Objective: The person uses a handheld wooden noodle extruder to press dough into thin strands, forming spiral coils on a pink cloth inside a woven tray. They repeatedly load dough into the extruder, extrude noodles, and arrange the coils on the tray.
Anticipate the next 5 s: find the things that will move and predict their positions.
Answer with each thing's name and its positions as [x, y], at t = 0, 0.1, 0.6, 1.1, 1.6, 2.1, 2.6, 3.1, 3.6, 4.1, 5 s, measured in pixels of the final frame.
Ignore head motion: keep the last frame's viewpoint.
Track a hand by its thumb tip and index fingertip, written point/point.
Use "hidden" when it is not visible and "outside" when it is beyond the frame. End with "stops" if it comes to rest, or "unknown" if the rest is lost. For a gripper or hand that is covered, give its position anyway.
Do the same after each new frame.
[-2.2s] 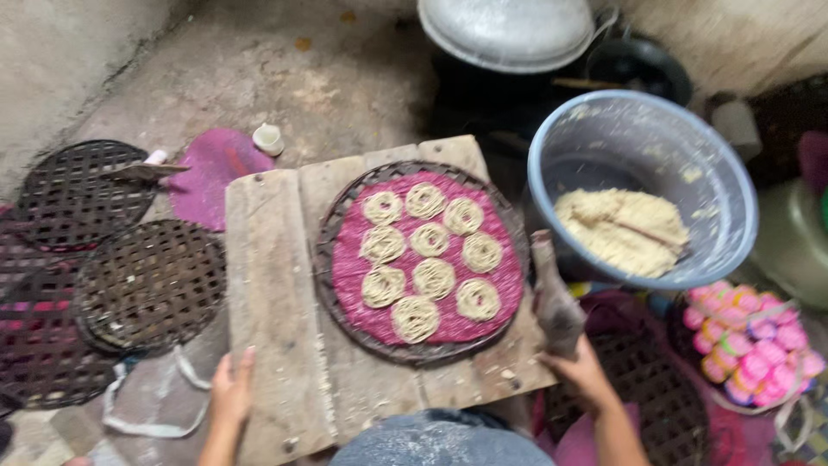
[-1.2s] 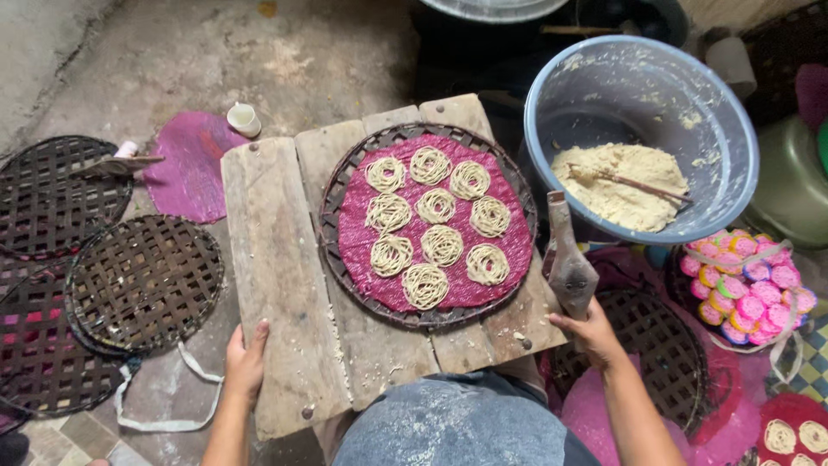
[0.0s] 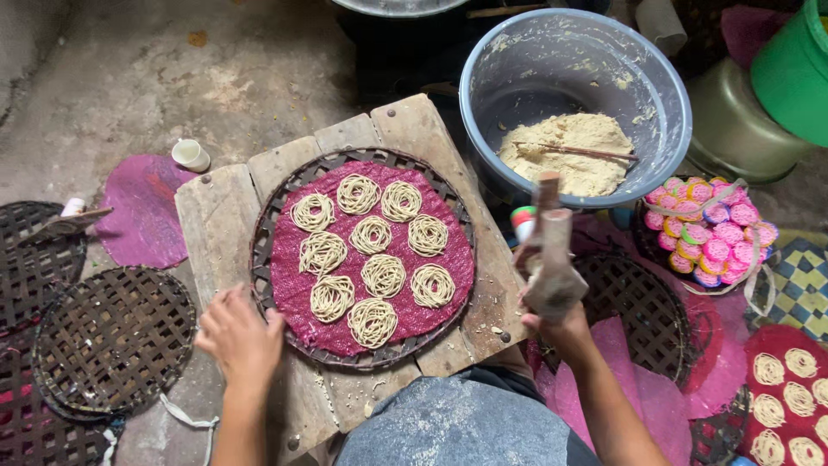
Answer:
wooden noodle extruder: [554, 274] [508, 278] [405, 321] [315, 317] [219, 348] [212, 354] [453, 236] [471, 230] [457, 221] [458, 213] [459, 207]
round pink mesh cloth: [615, 395] [615, 395] [614, 408] [611, 381] [455, 159] [381, 239] [371, 250] stops
left hand: [275, 306]/[236, 282] [340, 307]/[308, 258] [421, 317]/[411, 289] [334, 304]/[304, 296] [260, 305]/[212, 303] [259, 315]/[196, 303] [375, 295]/[370, 181] [360, 189]/[375, 187] [346, 173]/[369, 182] [347, 168]/[373, 171] [323, 165]/[378, 146]
right hand: [522, 317]/[526, 293] [496, 335]/[494, 313] [606, 313]/[622, 322] [638, 318]/[640, 328] [413, 220]/[398, 196] [349, 324]/[346, 307] [512, 254]/[489, 286] [521, 234]/[540, 278] [494, 228]/[514, 257] [500, 222]/[512, 253] [509, 209]/[523, 255]

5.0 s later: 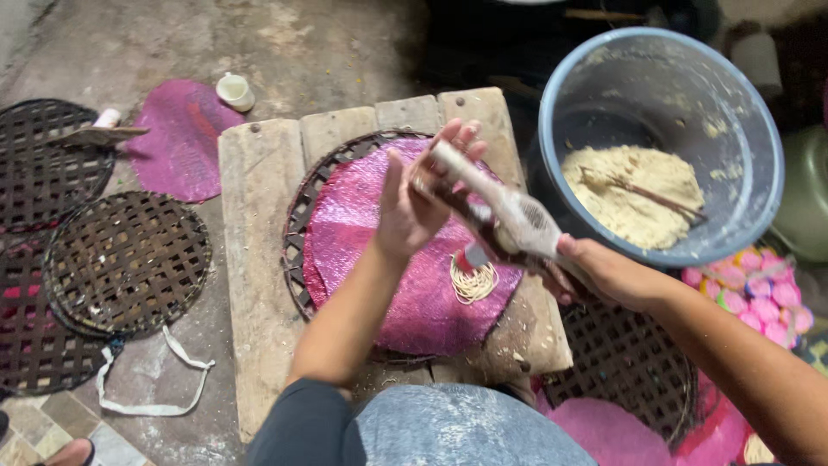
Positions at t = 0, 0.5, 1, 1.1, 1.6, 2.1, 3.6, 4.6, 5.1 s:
wooden noodle extruder: [515, 227] [501, 192] [508, 190] [518, 177] [523, 165] [456, 182] [431, 236] [433, 262] [496, 387]
left hand: [389, 151]/[449, 143] [391, 123]/[420, 141] [395, 126]/[427, 142] [405, 118]/[435, 132] [458, 158]/[481, 178] [321, 144]/[373, 115] [317, 206]/[345, 215] [421, 293]/[429, 256] [475, 396]/[497, 372]
right hand: [564, 238]/[564, 288] [540, 199]/[556, 240] [546, 191]/[572, 238] [554, 181]/[572, 222] [558, 178]/[568, 208] [510, 183]/[525, 233] [471, 237]/[487, 247] [482, 298]/[487, 272] [561, 409]/[564, 391]

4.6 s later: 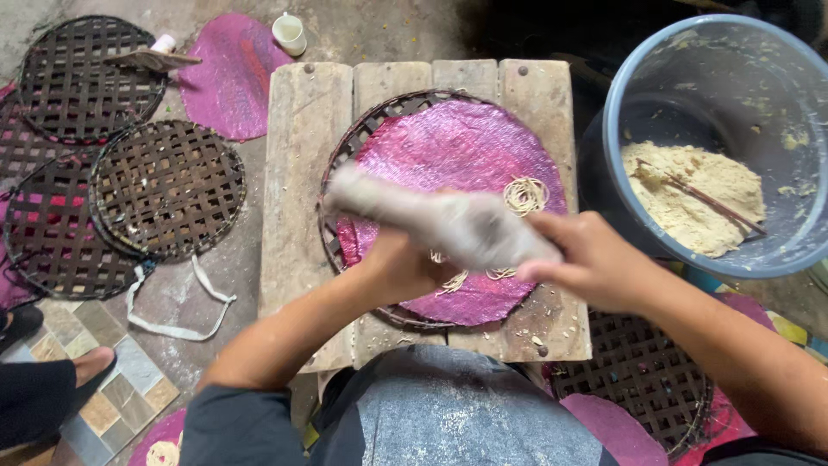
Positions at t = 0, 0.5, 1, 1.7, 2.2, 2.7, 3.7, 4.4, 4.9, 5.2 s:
wooden noodle extruder: [476, 233] [523, 366] [654, 256] [378, 222] [366, 224] [379, 222] [425, 229] [570, 203] [592, 174] [604, 170]
blue plastic dough basin: [724, 146] [724, 146] [724, 146] [724, 146] [724, 146] [724, 146] [732, 289] [728, 249] [748, 259] [748, 259]
wooden dough stick: [712, 203] [712, 203] [712, 203] [712, 203] [712, 203] [712, 203] [712, 203] [712, 203] [686, 272] [727, 237]
left hand: [459, 261]/[475, 225] [501, 370]/[527, 352] [567, 253]/[589, 257] [384, 270]/[397, 251] [372, 277]/[389, 250] [384, 270]/[398, 250] [422, 277]/[432, 261] [544, 248]/[547, 231] [587, 214]/[589, 194] [607, 207]/[609, 176]
right hand: [521, 277]/[528, 253] [589, 398]/[592, 384] [823, 267]/outside [555, 257]/[560, 238] [537, 356]/[535, 334] [648, 263]/[629, 250] [695, 340]/[681, 299] [699, 341]/[712, 337] [690, 296]/[697, 288] [744, 254]/[734, 249]

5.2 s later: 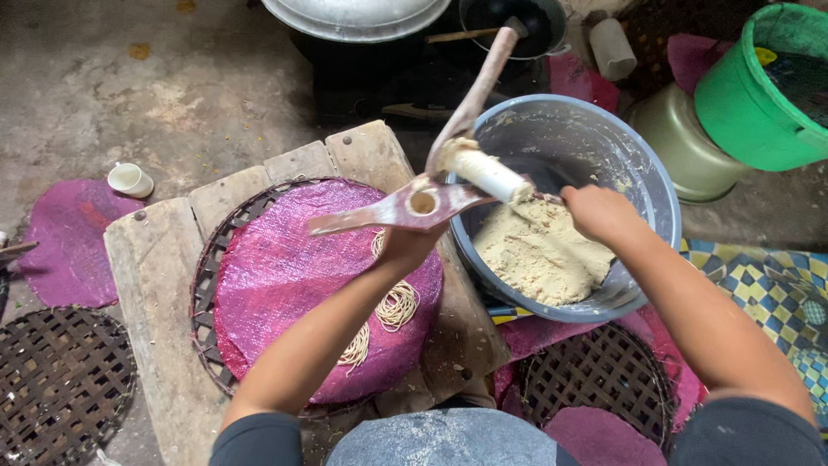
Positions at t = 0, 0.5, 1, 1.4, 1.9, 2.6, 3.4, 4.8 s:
wooden noodle extruder: [437, 188] [486, 196] [466, 174] [526, 208] [519, 202] [505, 163] [498, 216] [521, 217]
wooden dough stick: [554, 199] [521, 230] [567, 237] hidden hidden [555, 202] hidden [566, 260]
left hand: [453, 216]/[444, 191] [495, 224]/[481, 193] [473, 196]/[458, 148] [529, 243]/[529, 198] [525, 228]/[524, 177] [499, 187]/[485, 124] [491, 244]/[499, 199] [491, 265]/[503, 261]
right hand: [578, 205]/[572, 203] [529, 228]/[539, 237] [601, 254]/[583, 244] [566, 234]/[557, 226] [570, 228]/[564, 223] [561, 239]/[557, 210] [549, 242]/[541, 236] [594, 221]/[598, 169]

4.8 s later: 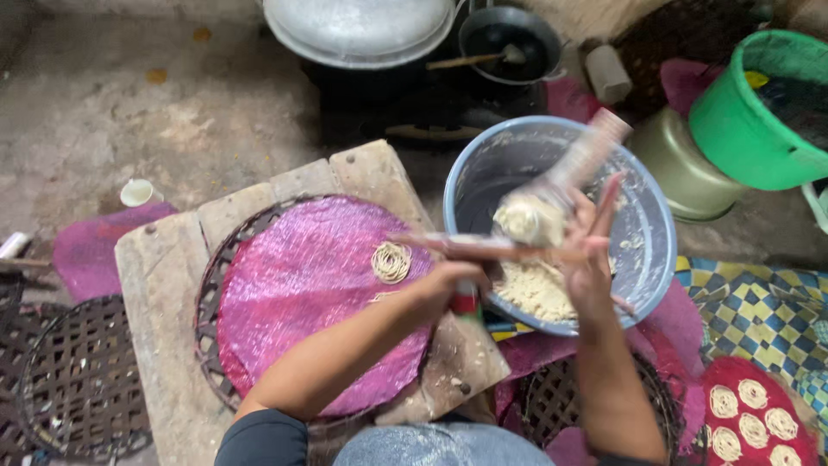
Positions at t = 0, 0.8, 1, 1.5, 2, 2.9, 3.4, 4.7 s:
wooden noodle extruder: [517, 233] [473, 329] [481, 302] [573, 292] [554, 286] [420, 244] [411, 236] [426, 239]
round pink mesh cloth: [326, 307] [326, 307] [326, 307] [347, 303] [342, 250] [324, 250] stops
woven tray with pink liner: [314, 313] [314, 313] [314, 313] [333, 312] [343, 266] [323, 266] stops
left hand: [488, 280]/[500, 276] [473, 365]/[480, 332] [444, 329]/[461, 302] [272, 212]/[281, 207] [232, 300]/[220, 283] [318, 185]/[337, 185] [309, 178]/[329, 182] [335, 232]/[352, 209]
right hand: [587, 237]/[591, 186] [498, 352]/[511, 254] [515, 373]/[475, 318] [536, 370]/[532, 324] [518, 359]/[510, 319] [466, 256]/[478, 295] [449, 245]/[474, 286] [463, 250]/[466, 285]

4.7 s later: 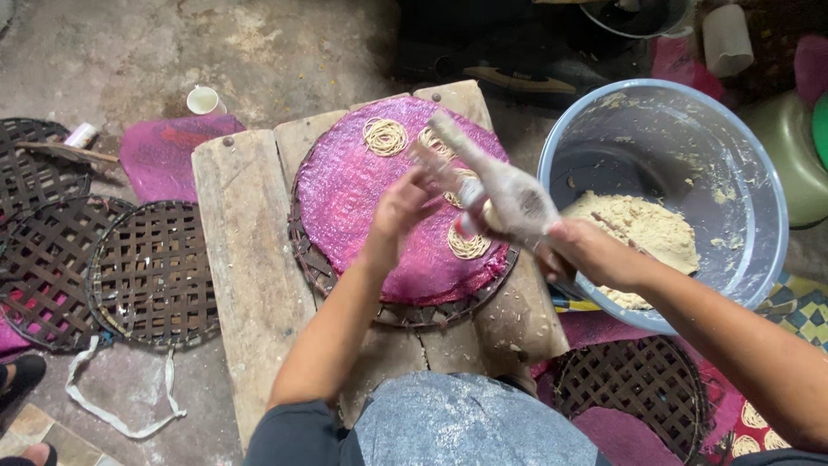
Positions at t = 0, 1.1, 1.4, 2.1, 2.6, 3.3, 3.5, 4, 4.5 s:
wooden noodle extruder: [511, 205] [448, 219] [452, 209] [450, 197] [432, 169] [432, 141] [435, 144] [433, 137] [373, 140]
left hand: [423, 182]/[438, 158] [330, 167]/[365, 177] [350, 163]/[403, 173] [325, 138]/[381, 128] [312, 105]/[350, 122] [325, 93]/[363, 94] [374, 121]/[419, 143] [364, 145]/[373, 130] [248, 89]/[289, 110]
right hand: [554, 224]/[544, 260] [487, 227]/[493, 248] [490, 222]/[483, 238] [497, 203]/[502, 245] [468, 172]/[468, 194] [469, 148]/[474, 165] [472, 153]/[476, 173] [467, 152]/[469, 179] [407, 147]/[410, 161]

